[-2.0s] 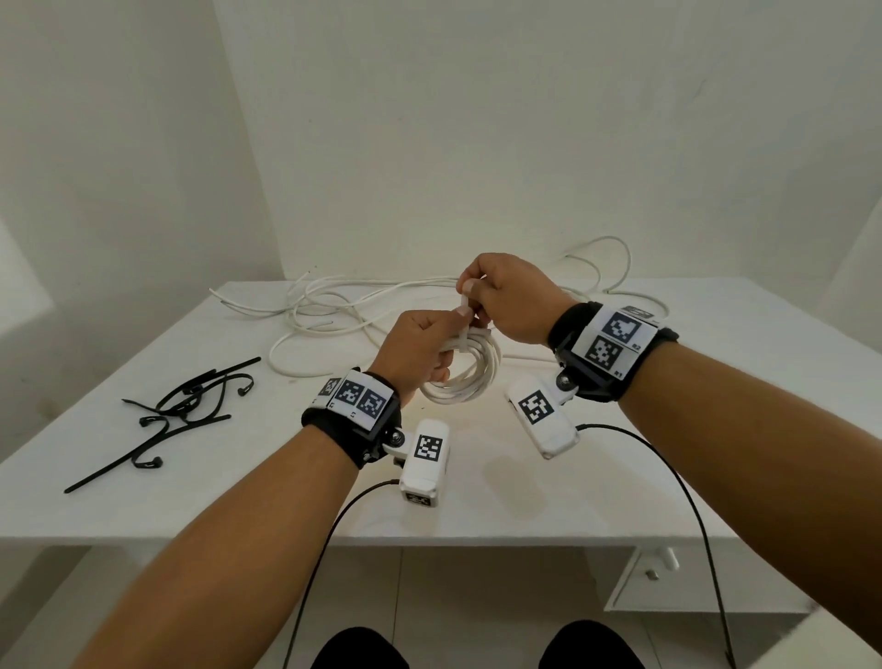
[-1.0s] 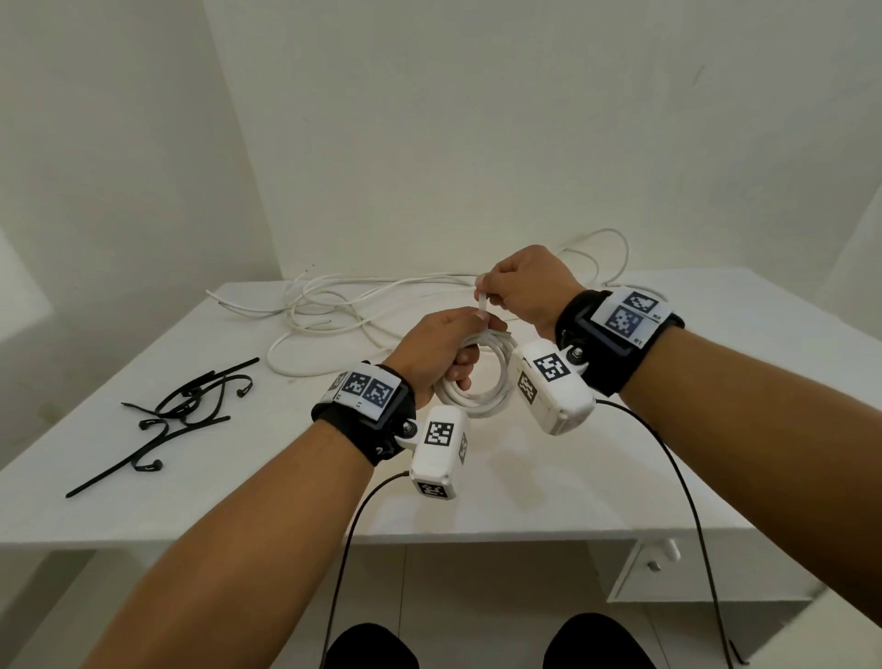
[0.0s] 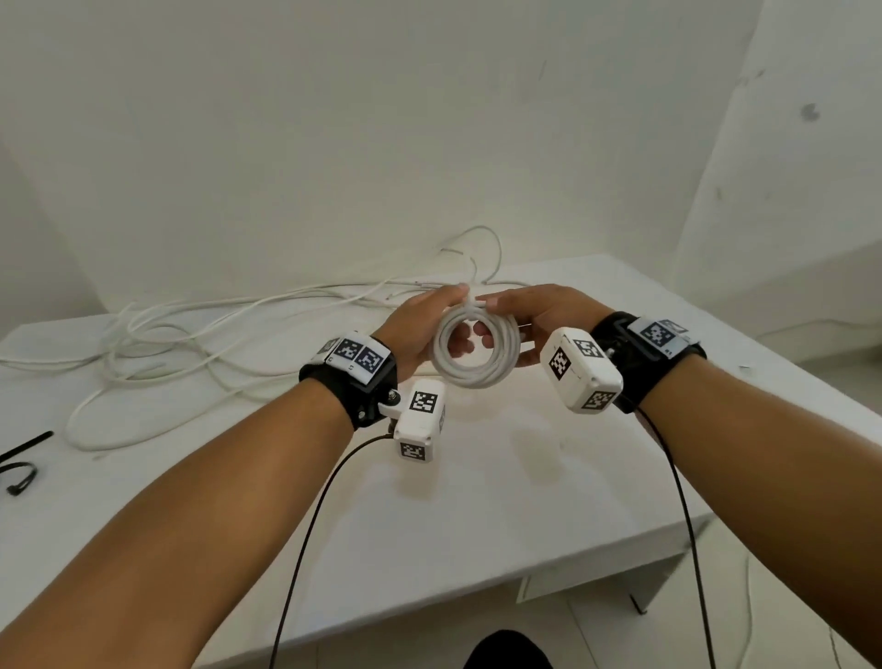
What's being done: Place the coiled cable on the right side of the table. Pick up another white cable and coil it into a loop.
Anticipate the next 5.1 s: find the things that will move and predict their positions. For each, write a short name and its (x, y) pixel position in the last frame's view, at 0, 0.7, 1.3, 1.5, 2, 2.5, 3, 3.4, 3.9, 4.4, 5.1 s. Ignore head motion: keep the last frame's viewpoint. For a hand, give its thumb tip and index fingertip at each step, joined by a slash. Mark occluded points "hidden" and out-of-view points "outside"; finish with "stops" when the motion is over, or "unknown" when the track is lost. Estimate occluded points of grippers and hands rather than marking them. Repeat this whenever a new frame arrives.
white cable coil with white tie: (475, 345) (604, 238) (593, 246) (590, 248) (584, 252) (585, 256) (588, 263) stops
long white cable: hidden (522, 330) (522, 330) (522, 330) (522, 330) (522, 330) (522, 330) (365, 369) (369, 260) (345, 278) (350, 220)
left hand: (467, 289)/(473, 315) (508, 350)/(474, 304) (506, 354)/(482, 314) (507, 353)/(483, 315) (508, 353)/(483, 314) (488, 324)/(475, 303) (367, 358)/(374, 358) (282, 404)/(286, 383) (256, 338)/(249, 360) (294, 302)/(285, 335) (238, 309)/(222, 349)
right hand: (489, 304)/(476, 312) (592, 247)/(607, 234) (590, 247)/(594, 246) (590, 252)/(594, 243) (584, 259)/(597, 265) (561, 262)/(572, 255) (402, 350)/(405, 348) (371, 373)/(372, 370) (376, 253)/(391, 271) (328, 303)/(314, 262) (374, 209)/(388, 223)

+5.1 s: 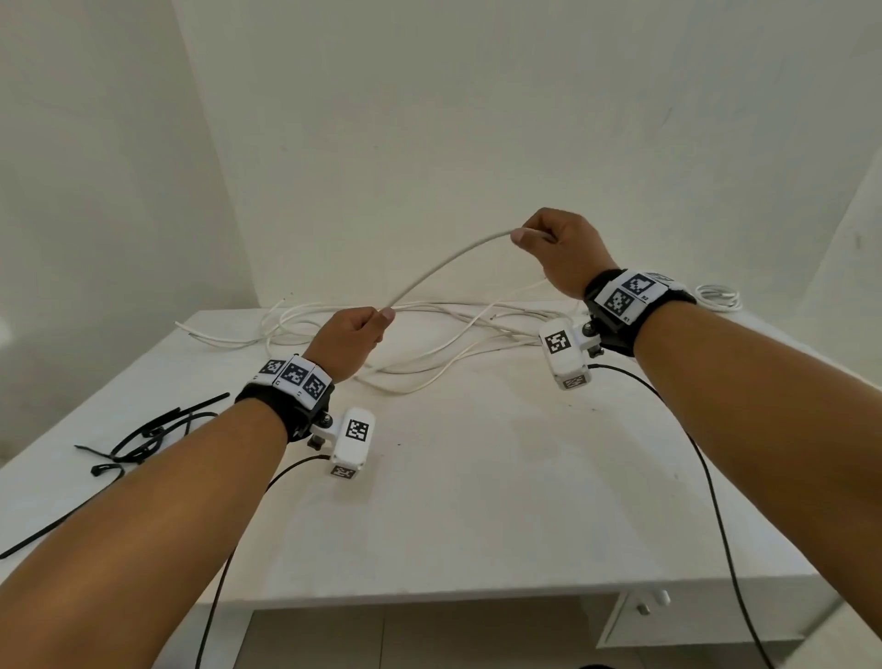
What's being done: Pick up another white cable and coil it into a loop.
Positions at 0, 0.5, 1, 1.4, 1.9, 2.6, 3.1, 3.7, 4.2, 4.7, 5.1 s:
long white cable: (475, 244) (448, 256) (448, 284) (404, 324) (433, 351) (435, 336) (426, 330) (411, 341) (433, 358) (438, 363) (443, 364)
left hand: (389, 309)/(373, 341) (401, 283)/(401, 311) (422, 289)/(422, 322) (406, 286)/(412, 317) (420, 330)/(409, 360) (419, 329)/(408, 363) (402, 280)/(407, 310) (420, 308)/(421, 333) (430, 346)/(415, 372) (429, 325)/(414, 355) (440, 312)/(427, 359)
right hand: (515, 234)/(524, 247) (470, 259)/(469, 269) (466, 288)/(466, 309) (411, 356)/(417, 380) (426, 354)/(436, 358) (444, 319)/(446, 324) (437, 326)/(451, 359) (426, 381)/(440, 396) (428, 354)/(437, 325) (438, 350)/(438, 337) (457, 344)/(437, 340)

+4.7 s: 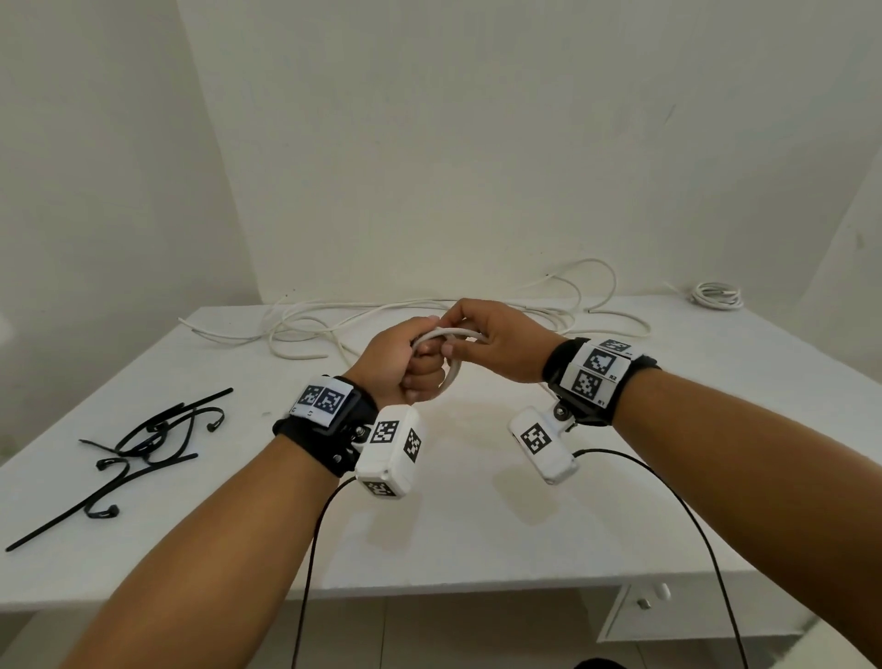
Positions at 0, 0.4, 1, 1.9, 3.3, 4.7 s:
long white cable: (441, 359) (447, 360) (438, 351) (431, 326) (424, 316) (439, 350)
left hand: (433, 320)/(419, 350) (444, 308)/(432, 354) (424, 305)/(415, 340) (416, 274)/(434, 274) (401, 270)/(411, 303) (441, 307)/(428, 350)
right hand: (442, 345)/(442, 333) (461, 339)/(441, 336) (463, 317)/(461, 330) (448, 360)/(450, 382) (449, 332)/(457, 357) (438, 340)/(448, 334)

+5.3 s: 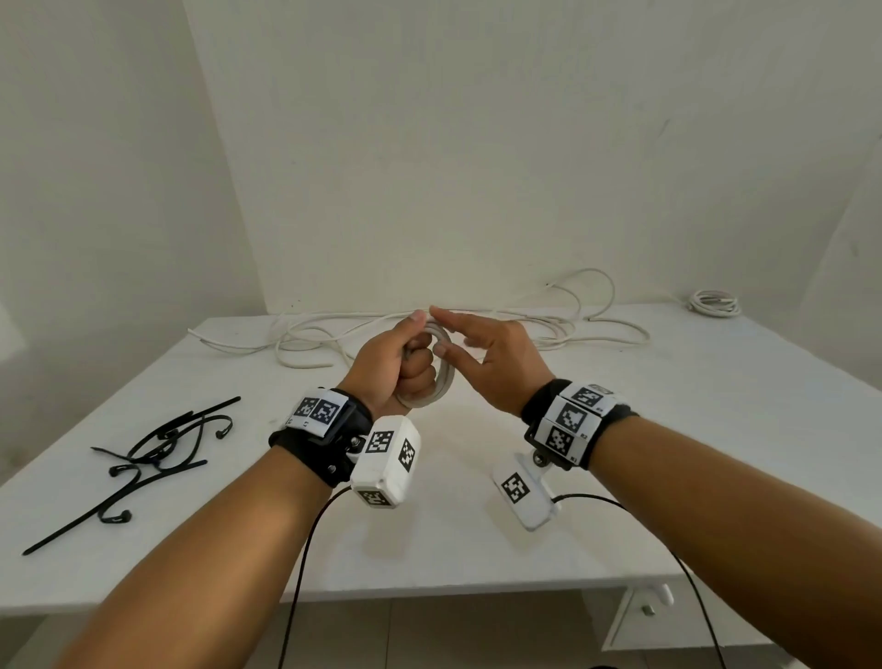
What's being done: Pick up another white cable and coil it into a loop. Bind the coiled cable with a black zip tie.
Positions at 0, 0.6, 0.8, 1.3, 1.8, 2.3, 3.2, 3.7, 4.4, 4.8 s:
long white cable: (427, 364) (366, 374) (335, 385) (235, 405) (118, 437) (115, 436) (350, 408) (413, 414) (412, 423) (409, 427)
black zip tie: (141, 483) (141, 483) (141, 481) (143, 478) (145, 474) (155, 449) (382, 363) (454, 353) (434, 375) (430, 369)
left hand: (418, 313)/(411, 350) (355, 327)/(362, 356) (318, 336)/(336, 363) (221, 359)/(226, 385) (96, 386)/(81, 417) (96, 387)/(76, 420) (358, 357)/(330, 379) (428, 367)/(397, 381) (423, 375)/(411, 401) (426, 381)/(441, 406)
right hand: (438, 343)/(432, 309) (375, 345)/(366, 322) (340, 357)/(323, 338) (242, 388)/(240, 360) (188, 453)/(184, 446) (208, 417)/(203, 423) (399, 332)/(395, 327) (437, 338)/(430, 337) (432, 363)/(433, 365) (432, 351)/(434, 352)

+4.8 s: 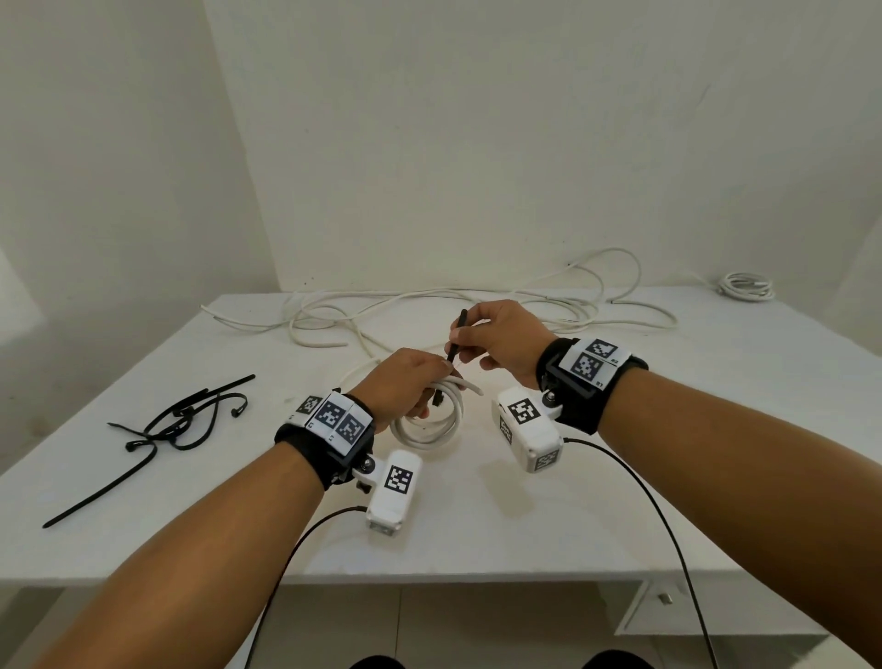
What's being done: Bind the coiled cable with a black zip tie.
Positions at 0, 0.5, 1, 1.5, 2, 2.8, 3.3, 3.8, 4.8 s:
long white cable: (427, 411) (426, 384) (424, 382) (432, 385) (443, 391) (434, 380) (436, 383) (440, 387) (438, 372)
black zip tie: (452, 352) (421, 327) (416, 336) (443, 337) (460, 344) (462, 332) (466, 333) (465, 343) (467, 342)
left hand: (446, 363)/(461, 390) (424, 341)/(426, 358) (415, 336)/(439, 348) (436, 330)/(454, 350) (439, 335)/(449, 357) (433, 333)/(438, 347) (443, 329)/(449, 349) (456, 334)/(458, 355) (453, 335)/(464, 352)
right hand: (452, 333)/(454, 334) (434, 377)/(435, 360) (442, 357)/(443, 355) (454, 327)/(445, 320) (459, 332)/(451, 331) (467, 330)/(467, 322) (473, 323)/(473, 315) (470, 330)/(468, 325) (477, 324)/(474, 319)

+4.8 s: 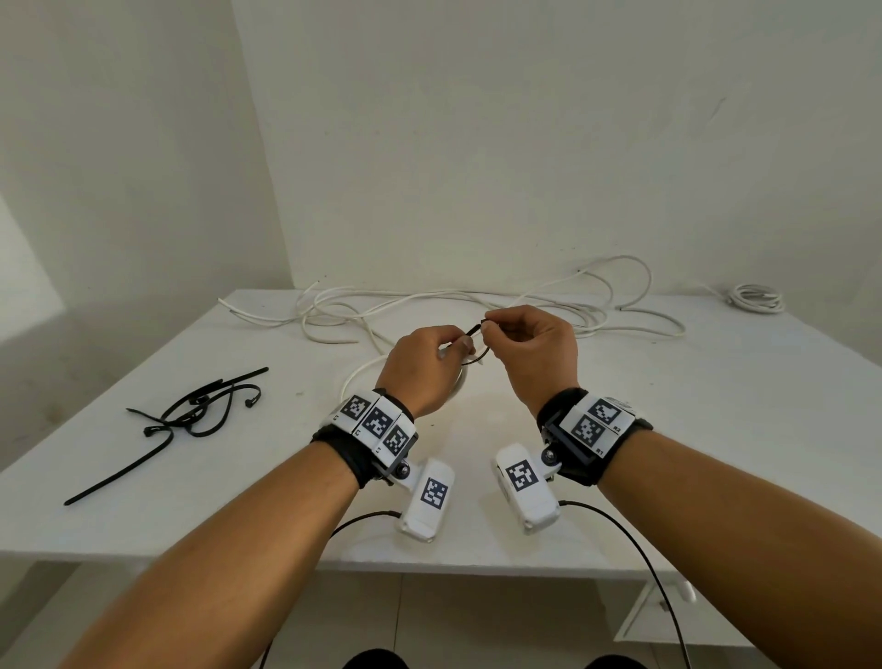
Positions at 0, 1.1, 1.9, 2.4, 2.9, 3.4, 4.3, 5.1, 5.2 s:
long white cable: (449, 370) (454, 385) (470, 392) (481, 397) (483, 390) (497, 383) (645, 342) (768, 316) (766, 311)
black zip tie: (478, 341) (479, 368) (482, 347) (483, 329) (492, 316) (503, 309) (649, 289) (802, 288) (797, 287)
left hand: (465, 334)/(475, 351) (471, 351)/(468, 362) (483, 345)/(492, 355) (480, 349)/(494, 352) (488, 338)/(498, 354) (497, 331)/(498, 343) (631, 307)/(643, 326) (700, 410)/(678, 356) (701, 410)/(678, 357)
right hand: (489, 324)/(486, 319) (474, 351)/(479, 351) (479, 305)/(494, 328) (477, 304)/(491, 335) (488, 281)/(492, 310) (499, 271)/(503, 308) (672, 331)/(657, 322) (793, 317)/(792, 313) (787, 324)/(788, 318)

